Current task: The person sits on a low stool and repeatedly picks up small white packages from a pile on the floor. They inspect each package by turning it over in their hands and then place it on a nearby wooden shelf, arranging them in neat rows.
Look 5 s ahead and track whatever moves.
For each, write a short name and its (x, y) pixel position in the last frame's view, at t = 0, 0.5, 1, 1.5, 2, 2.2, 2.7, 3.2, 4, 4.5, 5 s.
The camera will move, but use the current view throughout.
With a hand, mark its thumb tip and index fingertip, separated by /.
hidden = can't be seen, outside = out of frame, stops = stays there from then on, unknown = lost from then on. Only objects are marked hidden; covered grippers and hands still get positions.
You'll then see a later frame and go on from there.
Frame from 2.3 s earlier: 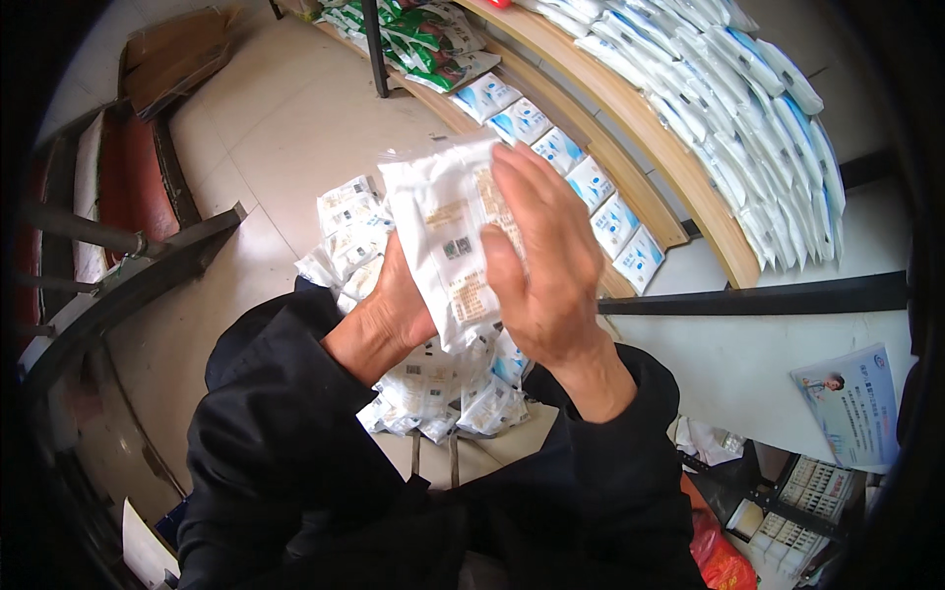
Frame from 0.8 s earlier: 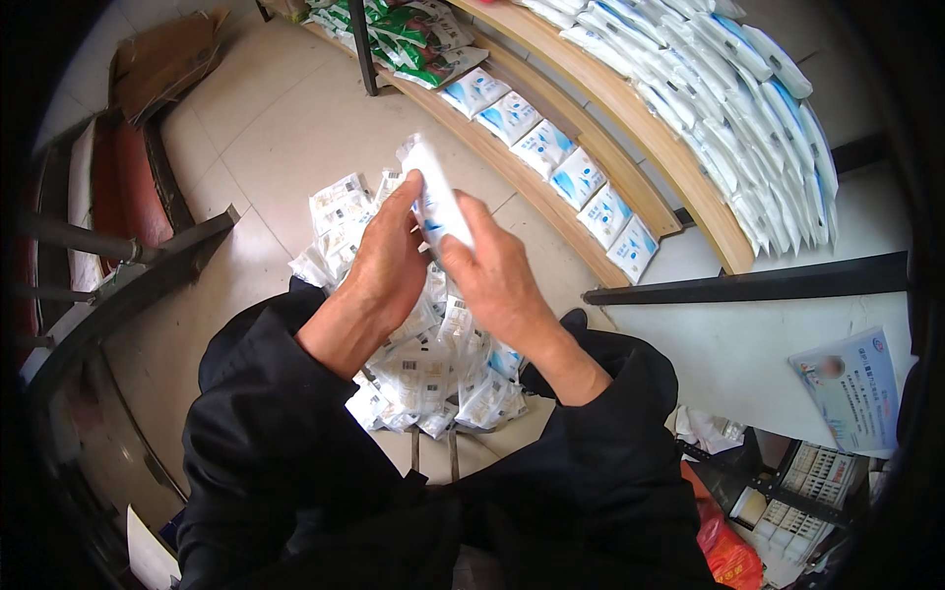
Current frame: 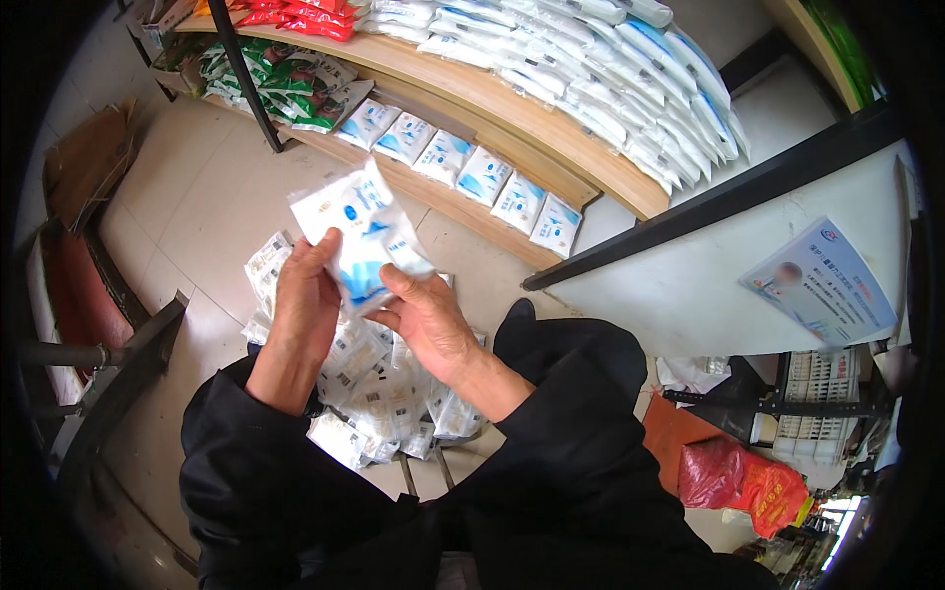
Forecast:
white and blue salt packet: (362, 236) (475, 245) (543, 203) (561, 222) stops
white and blue salt packet: (417, 350) (417, 350) (417, 350) (417, 350) (417, 350) (417, 350) (417, 350) (417, 350) (412, 350) (410, 344) (315, 192)
left hand: (333, 230)/(343, 221) (359, 249)/(367, 244) (362, 262)/(370, 259) (363, 263)/(372, 262) (362, 265)/(369, 265) (357, 265)/(366, 266) (347, 254)/(361, 250) (343, 249)/(358, 245) (332, 249)/(348, 247) (330, 248)/(344, 246) (283, 227)/(355, 232)
right hand: (396, 264)/(376, 256) (486, 255)/(486, 247) (549, 209)/(549, 213) (568, 231)/(566, 230) (559, 240)/(555, 243) (554, 244)/(550, 246) (474, 302)/(473, 302) (427, 358)/(444, 357) (421, 339)/(438, 338) (414, 330)/(418, 332) (387, 226)/(378, 210)

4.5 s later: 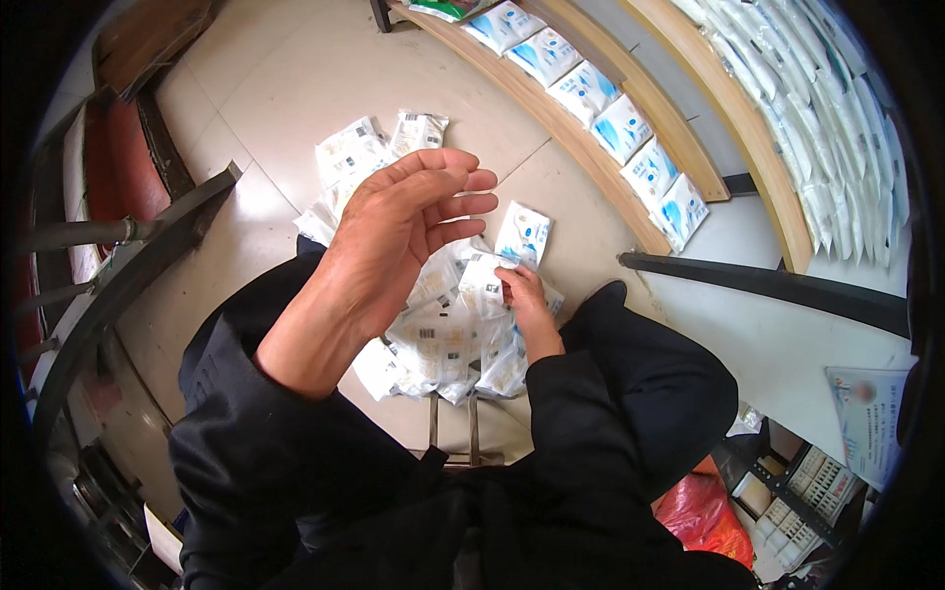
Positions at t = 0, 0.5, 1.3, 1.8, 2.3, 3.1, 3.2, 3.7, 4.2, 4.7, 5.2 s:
white and blue salt packet: (489, 286) (493, 78) (641, 208) (580, 305) (580, 319) (596, 258) (591, 254) (590, 230) (612, 251) (626, 244) (540, 170)
left hand: (458, 165)/(473, 166) (394, 117)/(489, 150) (593, 259)/(583, 208) (565, 308)/(557, 283) (560, 312)/(553, 286) (539, 196)/(567, 194) (544, 207)/(562, 191) (568, 255)/(560, 193) (556, 273)/(560, 207) (552, 270)/(544, 210) (457, 132)/(517, 155)
right hand: (493, 268)/(496, 271) (559, 166)/(554, 140) (690, 145)/(662, 117) (579, 214)/(574, 205) (581, 204)/(570, 194) (638, 130)/(631, 116) (640, 132)/(620, 121) (633, 156)/(596, 154) (689, 145)/(642, 162) (555, 206)/(547, 145) (465, 251)/(453, 179)

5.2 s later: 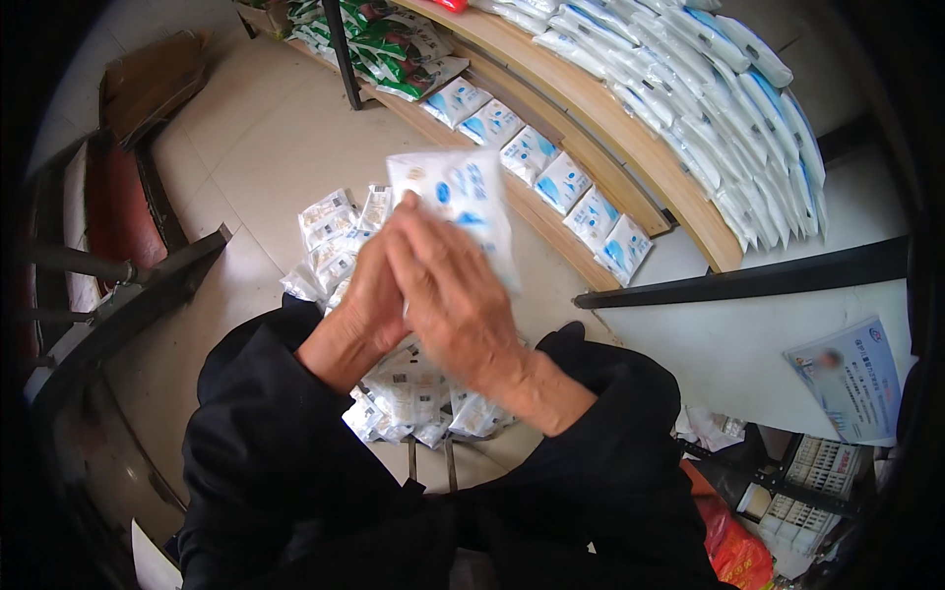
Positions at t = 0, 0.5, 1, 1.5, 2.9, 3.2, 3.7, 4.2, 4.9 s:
white and blue salt packet: (458, 218) (432, 194) (443, 205) (483, 177) (474, 228) (526, 199) (425, 208) (450, 233) (474, 241)
left hand: (408, 198)/(456, 213) (404, 180)/(445, 176) (417, 190)/(449, 194) (426, 205)/(417, 179) (489, 276)/(492, 228) (475, 247)/(458, 210) (438, 211)/(464, 204) (441, 218)/(453, 205) (446, 234)/(456, 223)
right hand: (415, 282)/(402, 230) (508, 210)/(491, 198) (487, 218)/(466, 186) (490, 222)/(496, 182) (518, 197)/(494, 182) (556, 179)/(536, 161) (551, 185)/(542, 174) (499, 239)/(492, 247) (485, 256)/(467, 251)

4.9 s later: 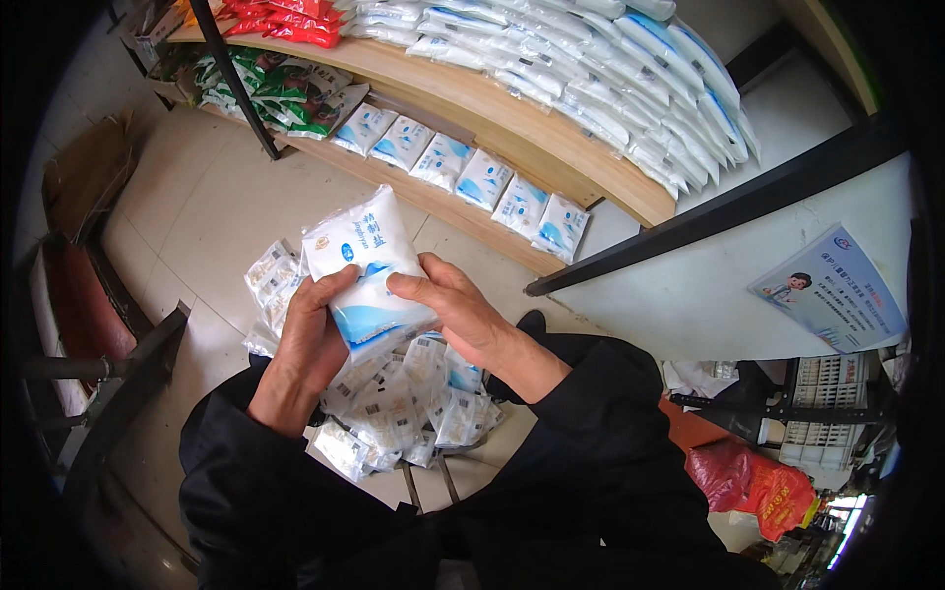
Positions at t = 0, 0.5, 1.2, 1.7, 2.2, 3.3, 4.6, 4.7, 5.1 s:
white and blue salt packet: (366, 270) (373, 279) (514, 214) (517, 199) (516, 193) (520, 201) stops
white and blue salt packet: (433, 313) (433, 313) (433, 313) (433, 313) (433, 313) (432, 313) (320, 239) (340, 258) (390, 271)
left hand: (353, 267)/(367, 252) (362, 264)/(377, 258) (329, 271)/(340, 257) (338, 281)/(352, 270) (341, 285)/(353, 281) (324, 290)/(339, 279) (337, 253)/(349, 232) (364, 274)/(371, 245) (414, 309)/(411, 258)
right hand: (393, 278)/(383, 276) (408, 280)/(398, 258) (527, 225)/(536, 215) (520, 244)/(532, 219) (529, 226)/(528, 209) (445, 322)/(452, 325) (367, 221)/(366, 216) (385, 214)/(375, 212) (419, 200)/(408, 198)

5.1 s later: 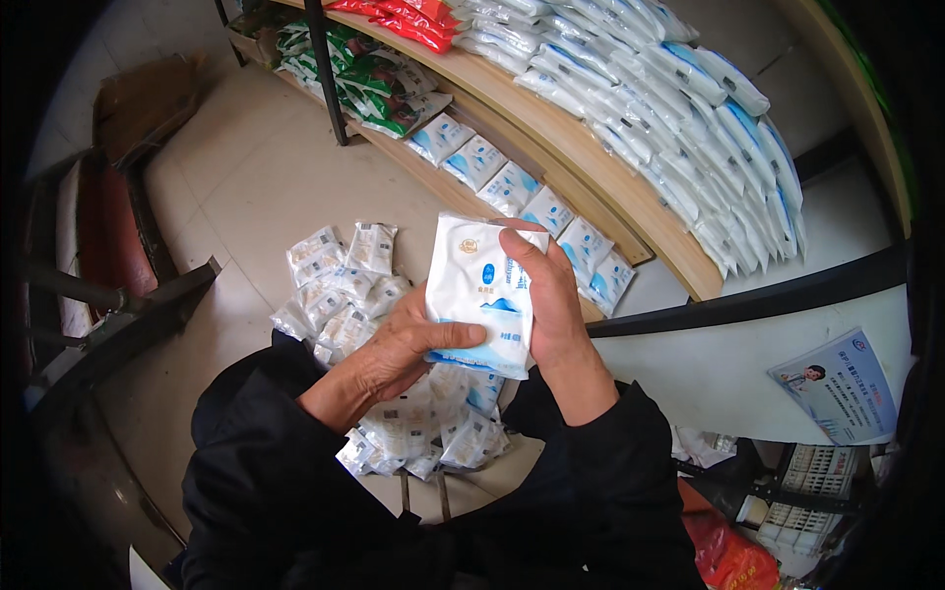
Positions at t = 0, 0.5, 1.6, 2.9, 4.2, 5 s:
white and blue salt packet: (483, 295) (465, 294) (415, 266) (434, 284) (434, 280) (475, 291)
left hand: (489, 334)/(486, 282) (465, 295)/(463, 267) (382, 223)/(392, 212) (421, 242)/(450, 247) (425, 259)/(434, 245) (430, 299)/(423, 276)
right hand: (512, 231)/(497, 224) (521, 227)/(535, 189) (448, 298)/(434, 284) (486, 260)/(473, 260) (474, 281)/(472, 281) (478, 288)/(471, 286)

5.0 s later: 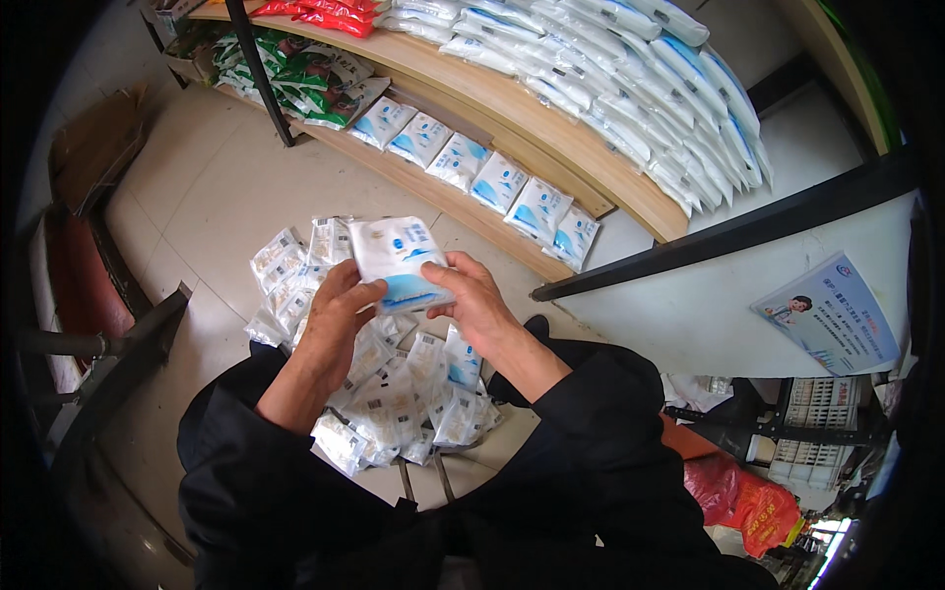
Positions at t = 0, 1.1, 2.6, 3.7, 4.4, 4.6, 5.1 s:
white and blue salt packet: (400, 264) (485, 164) (485, 178) stops
white and blue salt packet: (462, 358) (462, 358) (466, 358) (381, 278) (353, 287) (375, 279) (357, 273)
left hand: (379, 282)/(373, 261) (366, 292)/(373, 276) (376, 276)/(387, 264) (327, 253)/(326, 247) (404, 267)/(417, 242) (406, 254)/(427, 247) (375, 241)/(408, 243)
right hand: (429, 263)/(424, 263) (510, 211)/(530, 195) (476, 359)/(488, 362) (417, 277)/(416, 275) (425, 222)/(418, 208) (444, 202)/(433, 207) (418, 220)/(422, 203)

